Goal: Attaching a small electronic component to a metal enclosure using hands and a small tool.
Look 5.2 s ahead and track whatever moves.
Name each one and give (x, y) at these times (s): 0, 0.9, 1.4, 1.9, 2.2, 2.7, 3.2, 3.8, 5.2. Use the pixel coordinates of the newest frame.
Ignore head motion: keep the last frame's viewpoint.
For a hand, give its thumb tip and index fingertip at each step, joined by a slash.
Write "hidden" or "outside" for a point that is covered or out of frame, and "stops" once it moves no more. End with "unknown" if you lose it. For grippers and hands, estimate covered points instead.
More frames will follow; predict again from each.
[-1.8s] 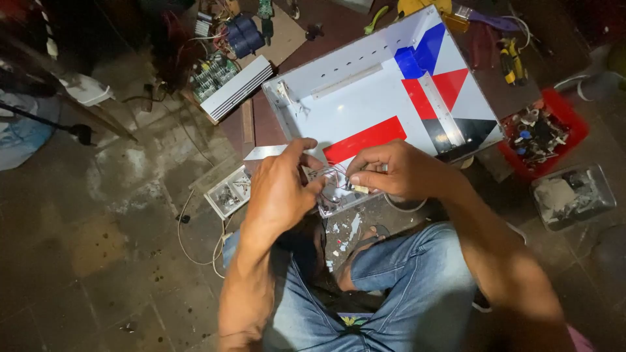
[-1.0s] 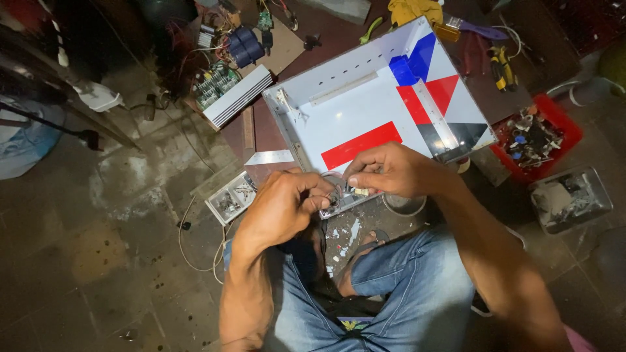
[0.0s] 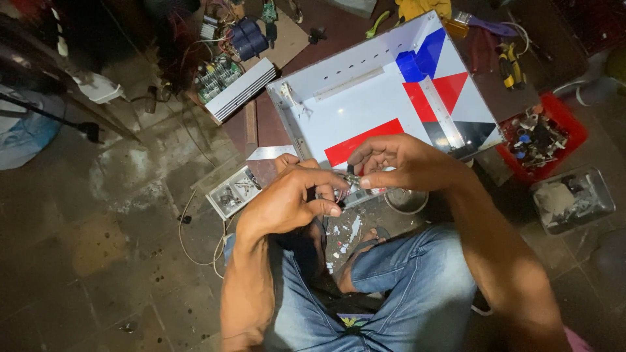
small circuit board with wires: (353, 181) (352, 183) (352, 192) (348, 194) (348, 191) (350, 190) (350, 185) (353, 182) (355, 192)
left hand: (343, 214)/(345, 195) (344, 192)/(334, 189) (347, 207)/(340, 212) (340, 211)/(332, 212) (332, 199)/(339, 199) (348, 195)/(338, 203) (343, 198)/(343, 203) (352, 197)/(355, 195) (348, 210)/(355, 213)
right hand: (364, 186)/(352, 166) (364, 190)/(353, 169) (364, 199)/(352, 182) (359, 197)/(351, 195) (358, 194)/(352, 191) (359, 193)/(354, 186) (362, 190)/(355, 182) (362, 186)/(353, 177) (365, 195)/(354, 181)

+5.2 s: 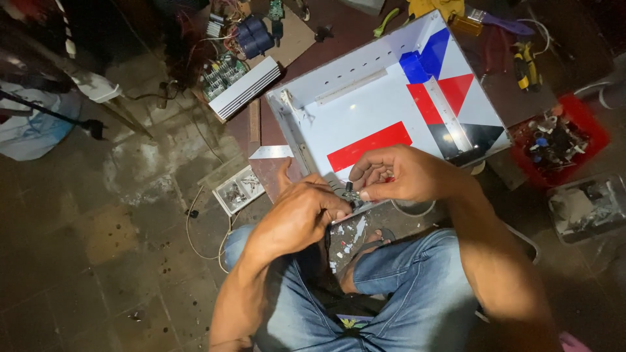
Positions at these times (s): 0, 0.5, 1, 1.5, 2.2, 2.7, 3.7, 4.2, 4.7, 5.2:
left hand: (345, 214)/(351, 216) (348, 213)/(342, 212) (347, 215)/(339, 195) (342, 213)/(346, 187) (351, 219)/(346, 180) (354, 224)/(347, 222) (351, 220)/(341, 214) (348, 221)/(346, 212) (344, 215)/(331, 221) (342, 220)/(341, 217)
right hand: (363, 198)/(352, 183) (364, 200)/(352, 186) (363, 204)/(356, 201) (362, 201)/(353, 195) (362, 208)/(351, 212) (367, 220)/(351, 212) (364, 217)/(350, 214) (358, 198)/(353, 193) (362, 196)/(358, 203) (365, 199)/(359, 203)

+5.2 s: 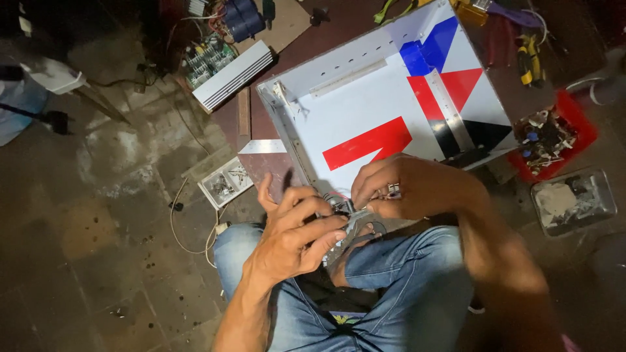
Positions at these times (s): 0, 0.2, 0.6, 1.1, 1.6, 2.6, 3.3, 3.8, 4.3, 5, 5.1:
small circuit board with wires: (347, 208) (345, 210) (345, 209) (347, 210) (353, 186) (356, 189) (356, 197) (356, 204) (359, 204) (359, 194) (359, 197)
left hand: (343, 232)/(341, 228) (341, 235)/(336, 229) (345, 235)/(335, 213) (346, 232)/(337, 229) (339, 223)/(339, 211) (351, 224)/(347, 215) (365, 221)/(351, 196) (364, 213)/(366, 213) (365, 222)/(368, 223) (360, 219)/(365, 216) (359, 219)/(365, 216)
right hand: (367, 207)/(359, 210) (368, 223)/(357, 217) (367, 223)/(357, 217) (362, 221)/(357, 212) (362, 200)/(358, 185) (361, 198)/(348, 165) (362, 196)/(360, 189) (361, 206)/(359, 207) (378, 203)/(371, 200) (362, 186)/(371, 177) (356, 195)/(364, 199)

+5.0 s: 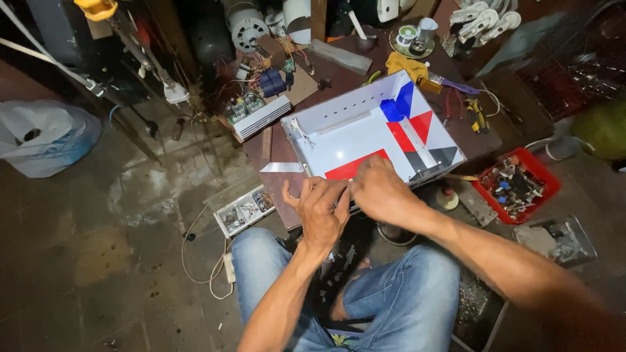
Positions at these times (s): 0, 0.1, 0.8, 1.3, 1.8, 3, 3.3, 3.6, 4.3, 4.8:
left hand: (350, 187)/(353, 184) (349, 190)/(354, 187) (350, 194)/(350, 191) (342, 188)/(339, 184) (347, 190)/(342, 185) (346, 190)/(339, 180) (347, 189)/(348, 187) (345, 190)/(346, 184) (342, 188)/(340, 186) (348, 194)/(338, 178)
right hand: (353, 185)/(360, 182) (349, 189)/(355, 196) (353, 182)/(360, 186) (346, 192)/(351, 193) (352, 189)/(363, 201) (350, 187)/(358, 194) (349, 175)/(363, 194) (356, 180)/(353, 182) stops

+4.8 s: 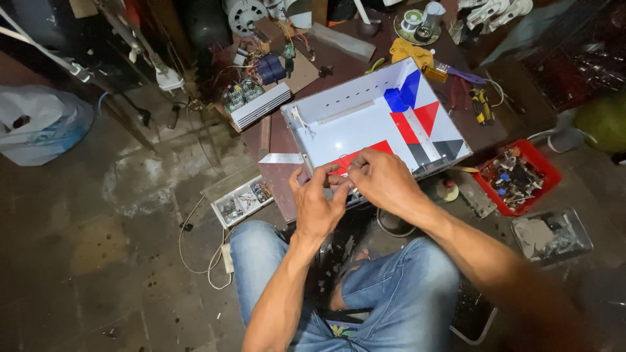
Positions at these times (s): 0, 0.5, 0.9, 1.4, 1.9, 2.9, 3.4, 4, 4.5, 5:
left hand: (349, 186)/(339, 169) (332, 181)/(331, 167) (333, 183)/(330, 165) (340, 182)/(338, 172) (347, 196)/(343, 172) (340, 195)/(339, 185) (334, 189)/(336, 183) (334, 188)/(326, 171) (337, 185)/(330, 173) (336, 186)/(328, 177)
right hand: (349, 172)/(352, 172) (339, 187)/(341, 185) (339, 196)/(340, 190) (354, 183)/(352, 178) (350, 202)/(343, 185) (368, 184)/(362, 177) (363, 181)/(351, 169) (354, 174)/(352, 175) (355, 172)/(356, 172) (360, 185)/(356, 181)

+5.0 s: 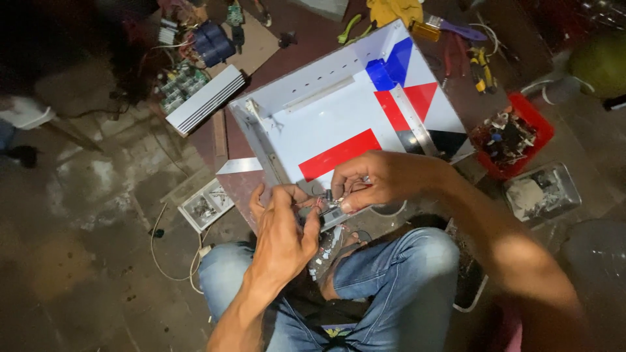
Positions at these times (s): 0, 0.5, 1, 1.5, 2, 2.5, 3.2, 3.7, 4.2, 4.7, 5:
small circuit board with wires: (333, 200) (332, 203) (331, 205) (334, 214) (327, 218) (331, 216) (329, 216) (331, 208) (332, 205) (328, 212) (328, 213)
left hand: (315, 212)/(304, 203) (312, 211)/(320, 217) (314, 215)/(321, 217) (314, 223)/(328, 220) (311, 221)/(326, 220) (312, 222)/(328, 219) (308, 219)/(324, 224) (310, 207)/(324, 211) (311, 207)/(325, 209) (303, 218)/(324, 210) (304, 219)/(321, 217)
right hand: (345, 214)/(340, 205) (339, 210)/(339, 209) (343, 210)/(350, 200) (356, 212)/(346, 219) (351, 219)/(336, 223) (352, 218)/(339, 219) (346, 221)/(336, 215) (347, 214)/(339, 207) (346, 215)/(341, 205) (346, 219)/(337, 204) (340, 220)/(331, 200)

